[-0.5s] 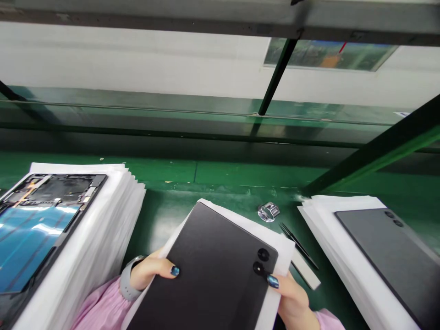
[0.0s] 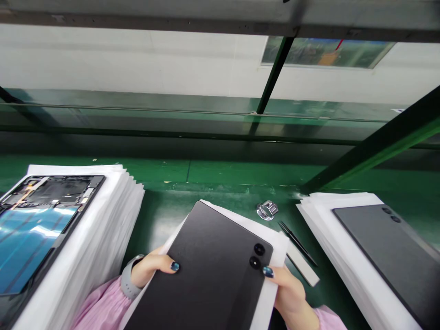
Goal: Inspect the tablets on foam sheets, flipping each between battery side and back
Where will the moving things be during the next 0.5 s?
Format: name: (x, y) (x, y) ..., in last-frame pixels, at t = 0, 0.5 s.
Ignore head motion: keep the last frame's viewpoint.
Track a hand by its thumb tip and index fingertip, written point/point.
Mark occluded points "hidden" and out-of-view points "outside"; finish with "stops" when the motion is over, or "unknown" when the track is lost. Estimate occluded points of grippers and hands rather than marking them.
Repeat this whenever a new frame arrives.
white foam sheet: (276, 249) (264, 275)
right hand: (261, 269)/(249, 262) (258, 244)/(247, 249)

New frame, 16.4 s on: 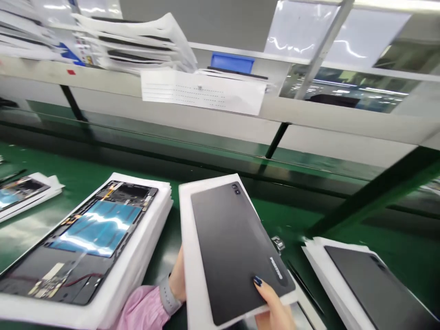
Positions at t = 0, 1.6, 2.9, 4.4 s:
dark gray tablet with blue battery: (237, 249) (233, 278) (231, 268) (231, 268)
white foam sheet: (195, 261) (194, 294) (198, 290) (240, 213)
right hand: (255, 278)/(249, 266) (260, 254)/(252, 261) (247, 264)/(242, 259) unknown

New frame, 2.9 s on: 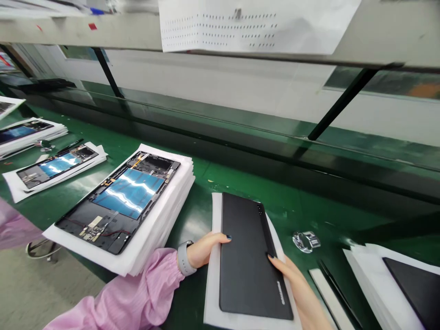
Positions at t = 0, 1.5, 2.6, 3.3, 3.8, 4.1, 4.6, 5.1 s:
dark gray tablet with blue battery: (251, 255) (252, 257) (249, 283) (243, 275) (223, 245) (223, 255) (231, 237) (234, 229)
white foam sheet: (214, 266) (269, 201) (287, 245) (293, 282) (259, 251) (269, 258) (231, 293) (205, 249)
red tape roll: hidden hidden (226, 209) (226, 209) (248, 221) (264, 229) (294, 245) (296, 246)
left hand: (231, 239)/(235, 245) (232, 258)/(238, 239) (228, 262)/(235, 235) (231, 252)/(238, 238) (206, 219)/(218, 221) (207, 224)/(213, 226) (211, 219)/(221, 222) (212, 214)/(222, 216)

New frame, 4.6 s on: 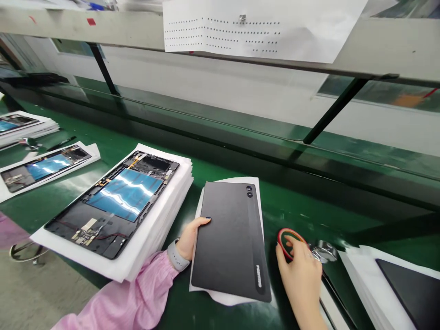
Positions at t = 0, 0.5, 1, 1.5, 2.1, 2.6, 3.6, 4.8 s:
dark gray tablet with blue battery: (230, 238) (234, 230) (263, 225) (233, 236) (233, 235) (236, 243) (242, 262) (247, 267)
white foam sheet: (230, 295) (203, 250) (228, 262) (204, 253) (203, 248) (202, 251) (202, 266) (295, 265)
left hand: (210, 220)/(220, 223) (211, 215)/(221, 217) (221, 219)/(233, 227) (218, 218)/(229, 225) (216, 220)/(224, 230) (210, 216)/(226, 220) (220, 221)/(238, 235) (216, 225)/(232, 239)
right hand: (279, 243)/(282, 242) (265, 254)/(258, 256) (281, 261)/(288, 236) (246, 282)/(232, 265) (245, 285)/(232, 283) (277, 251)/(270, 253) (272, 254)/(266, 245) (278, 271)/(278, 256)

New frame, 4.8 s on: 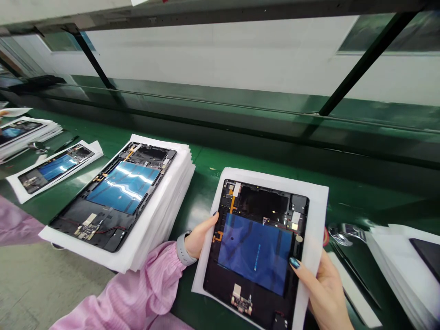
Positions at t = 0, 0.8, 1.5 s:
dark gray tablet with blue battery: (256, 252) (244, 245) (243, 244)
white foam sheet: (309, 252) (243, 251) (241, 250)
left hand: (220, 213)/(238, 225) (225, 212)/(220, 219) (227, 212)/(227, 222)
right hand: (290, 256)/(290, 240) (270, 238)/(268, 227) (336, 236)/(348, 226)

